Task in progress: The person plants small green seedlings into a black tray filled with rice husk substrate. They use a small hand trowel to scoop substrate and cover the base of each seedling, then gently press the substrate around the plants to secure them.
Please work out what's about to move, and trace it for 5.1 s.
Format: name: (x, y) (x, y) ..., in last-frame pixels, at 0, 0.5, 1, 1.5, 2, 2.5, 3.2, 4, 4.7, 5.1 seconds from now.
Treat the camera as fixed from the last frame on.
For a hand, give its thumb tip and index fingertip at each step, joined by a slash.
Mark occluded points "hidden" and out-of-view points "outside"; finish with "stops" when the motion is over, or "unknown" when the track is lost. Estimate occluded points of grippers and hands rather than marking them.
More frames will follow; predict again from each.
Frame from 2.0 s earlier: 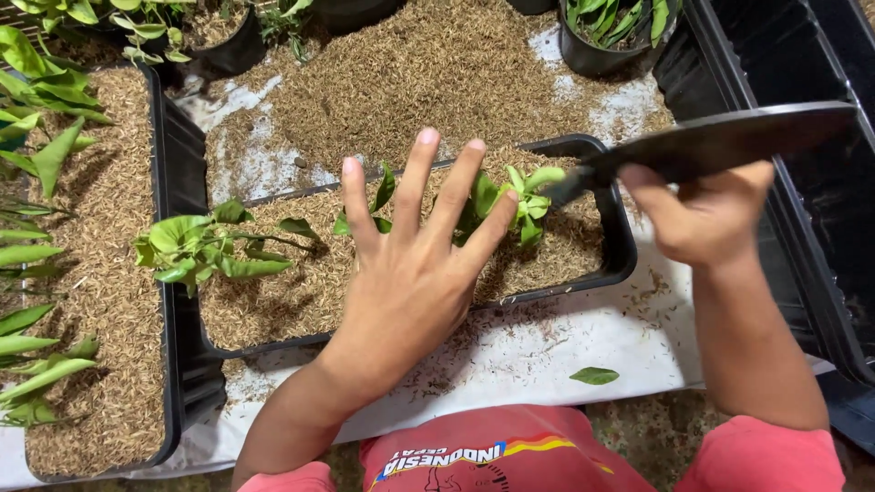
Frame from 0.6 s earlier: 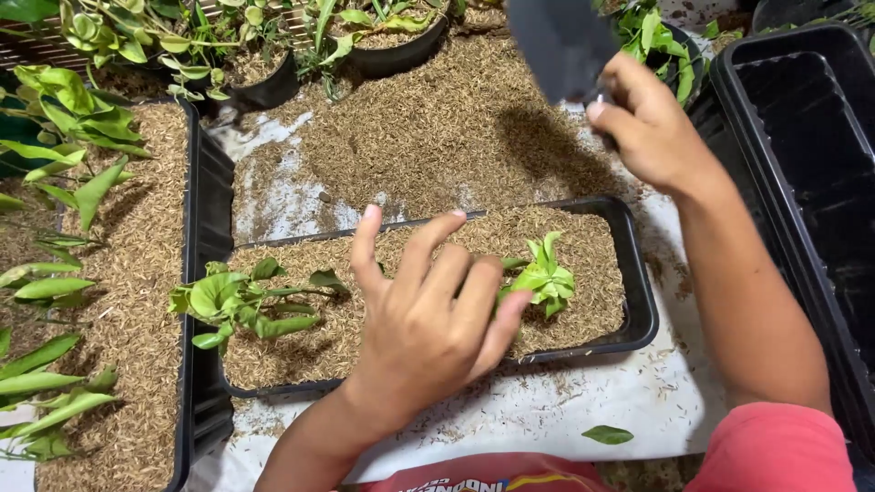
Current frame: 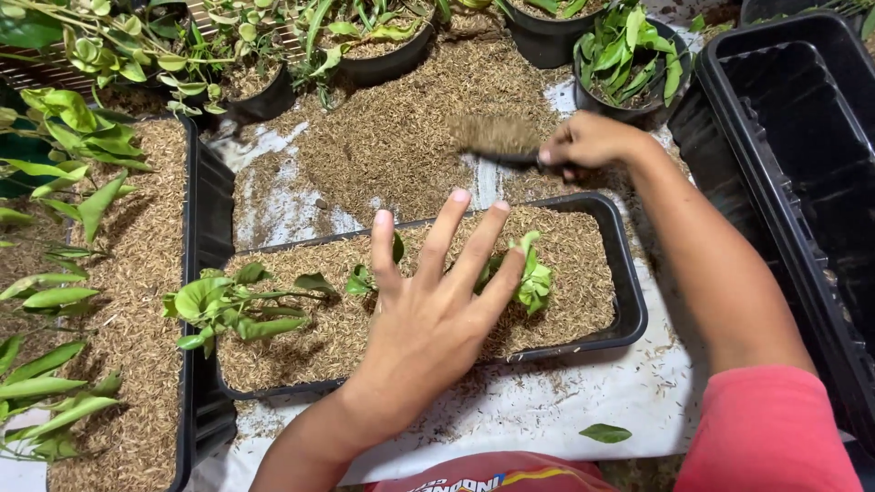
black hand trowel: (520, 148) (552, 136) (577, 199) (576, 237) (545, 227) (587, 222) (526, 243) (534, 239) (525, 217) (518, 208)
left hand: (452, 294)/(515, 247) (489, 327)/(492, 282) (454, 273)/(470, 251) (439, 289)/(447, 261) (427, 286)/(435, 265) (416, 284)/(425, 262) (418, 281)/(426, 263) (415, 286)/(427, 267) (374, 427)/(379, 386) (285, 414)/(227, 418)
right hand: (546, 162)/(550, 171) (581, 149)/(574, 137) (614, 214)/(609, 185) (617, 253)/(578, 237) (581, 236)/(550, 227) (634, 240)/(591, 218) (560, 258)/(531, 248) (572, 252)/(539, 244) (561, 230)/(530, 222) (557, 219)/(523, 202)

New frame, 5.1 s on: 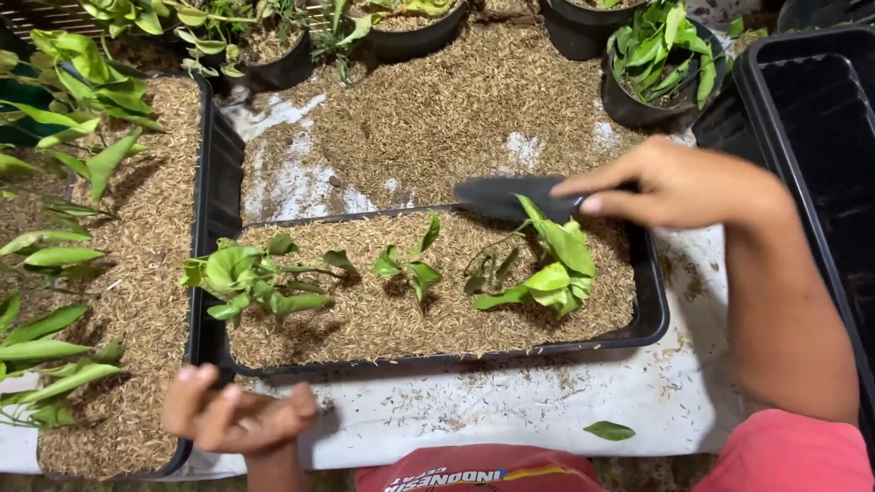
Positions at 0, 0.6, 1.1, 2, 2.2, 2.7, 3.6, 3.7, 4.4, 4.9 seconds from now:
black hand trowel: (547, 197) (490, 120) (582, 123) (599, 337) (598, 338) (633, 355) (570, 323) (569, 324) (570, 319) (557, 332)
left hand: (298, 391)/(239, 391) (448, 409)/(458, 375) (223, 373)/(182, 349) (207, 355)/(179, 322) (205, 353)/(178, 320) (208, 346)/(184, 314) (214, 340)/(187, 311) stops
right hand: (588, 211)/(552, 192) (515, 143)/(500, 132) (613, 151)/(595, 123) (652, 362)/(614, 334) (651, 356)/(611, 332) (694, 387)/(648, 354) (645, 323)/(590, 318) (645, 327)/(589, 317) (634, 327)/(590, 315) (622, 337)/(575, 326)

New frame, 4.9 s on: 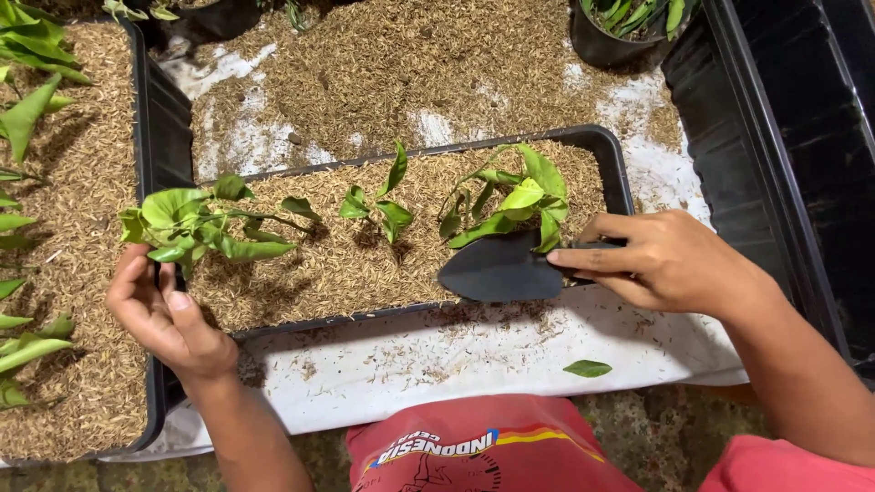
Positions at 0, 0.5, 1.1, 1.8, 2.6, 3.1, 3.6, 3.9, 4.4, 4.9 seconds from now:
black hand trowel: (536, 267) (763, 229) (614, 124) (584, 114) (530, 106) (704, 54) (646, 63) (624, 150) (648, 159) (648, 159)
black planter tray with rice husk and a row of seedlings: (405, 234) (405, 234) (405, 234) (405, 234) (405, 234) (405, 234) (383, 236) stops
left hand: (172, 295)/(144, 266) (177, 294)/(149, 264) (181, 287)/(155, 257) (182, 290)/(159, 259) (180, 291)/(156, 260) (164, 340)/(152, 326) (140, 343)/(123, 353) (167, 333)/(140, 343) (126, 326)/(92, 325) (128, 320)/(86, 321)
right hand: (599, 266)/(554, 258) (797, 254)/(803, 216) (658, 122)/(661, 96) (590, 111)/(608, 72) (543, 94)/(533, 69) (634, 99)/(634, 122) (585, 115)/(586, 131) (620, 184)/(632, 168) (600, 198)/(548, 200) (558, 214)/(539, 216)

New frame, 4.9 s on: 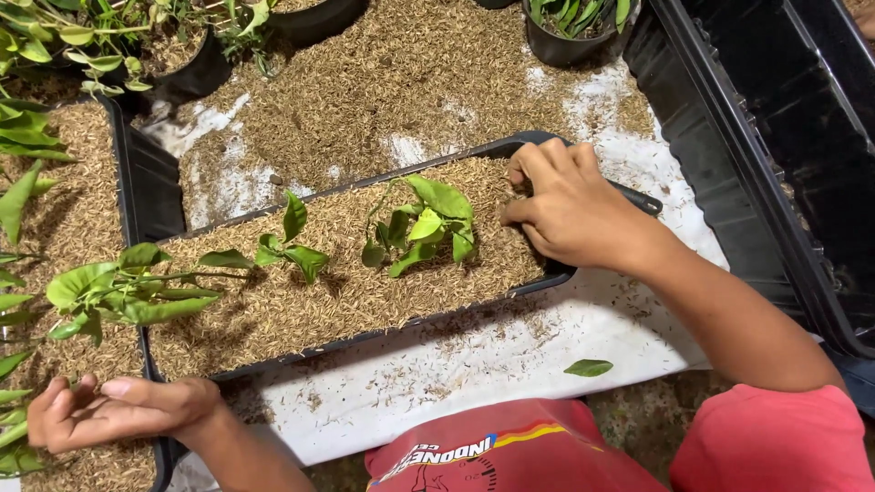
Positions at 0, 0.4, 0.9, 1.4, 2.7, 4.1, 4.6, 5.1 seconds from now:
right hand: (519, 222)/(505, 225) (518, 223)/(507, 227) (532, 215)/(507, 211) (532, 218)/(496, 207) (531, 176)/(514, 205) unknown

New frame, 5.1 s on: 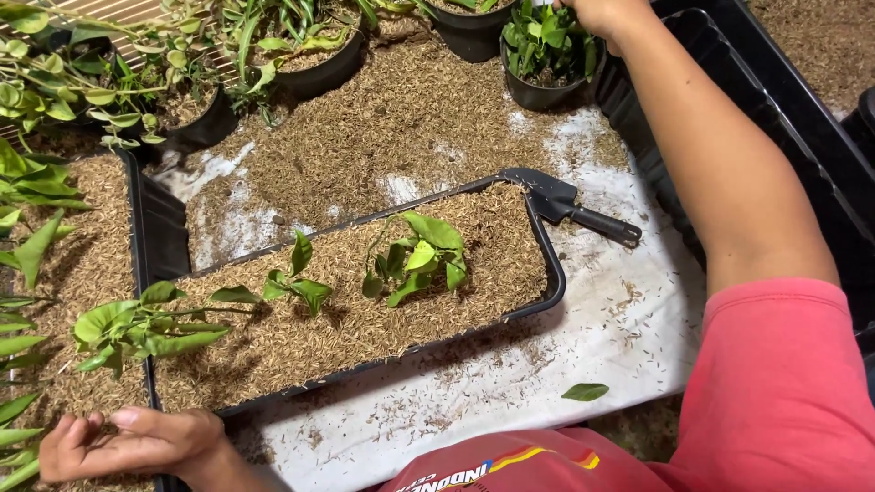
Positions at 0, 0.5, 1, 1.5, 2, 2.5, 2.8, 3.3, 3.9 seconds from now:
small dark green seedling with root plug: hidden hidden hidden (552, 35) (555, 38) (561, 90) (508, 202) (502, 228) (501, 243)
left hand: (118, 418)/(94, 420) (121, 424)/(86, 431) (126, 432)/(91, 439) (119, 427)/(84, 434) (125, 426)/(88, 434) (142, 446)/(107, 478) (394, 310)/(398, 305) (491, 227)/(498, 206) (482, 238)/(479, 227)
right hand: (567, 10)/outside (565, 56)/(587, 4) (551, 44)/(556, 6) (555, 23)/(558, 12) (547, 29)/outside (552, 63)/(562, 48) (488, 213)/(486, 194) (478, 252)/(477, 218) (578, 237)/(575, 198)

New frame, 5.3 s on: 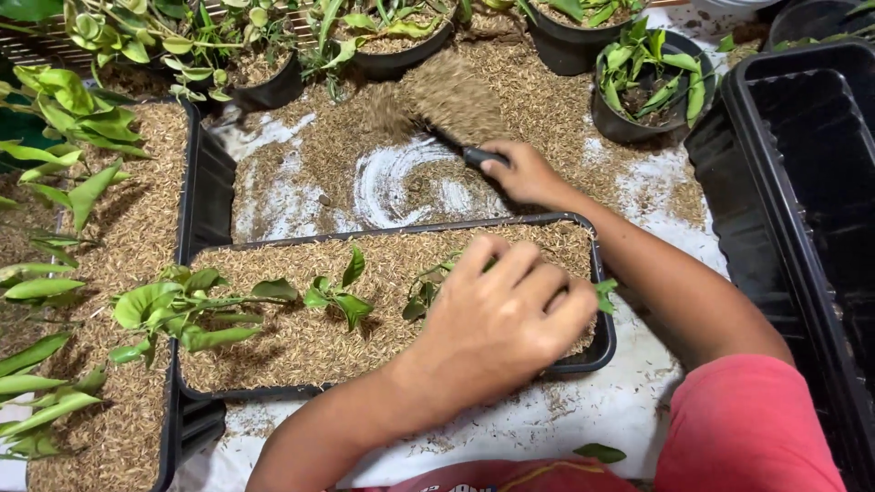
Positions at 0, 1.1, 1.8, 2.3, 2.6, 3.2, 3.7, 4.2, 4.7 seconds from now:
black hand trowel: (454, 126) (547, 132) (626, 164) (694, 233) (692, 246) (710, 302) (720, 299) (649, 230) (559, 136)
small dark green seedling with root plug: (599, 295) (551, 270) (561, 270) (569, 271) stops
left hand: (565, 274)/(566, 290) (544, 274)/(548, 262) (561, 276)/(562, 266) (568, 278)/(557, 266) (574, 277)/(556, 268) (571, 274)/(554, 267) (572, 275)/(559, 267) (510, 325)/(536, 300) (265, 436)/outside
right hand: (486, 167)/(477, 160) (564, 146)/(572, 134) (686, 168)/(684, 169) (757, 208)/(749, 209) (760, 221)/(753, 221) (784, 273)/(781, 269) (802, 277)/(797, 271) (706, 227)/(719, 230) (597, 132)/(598, 134)

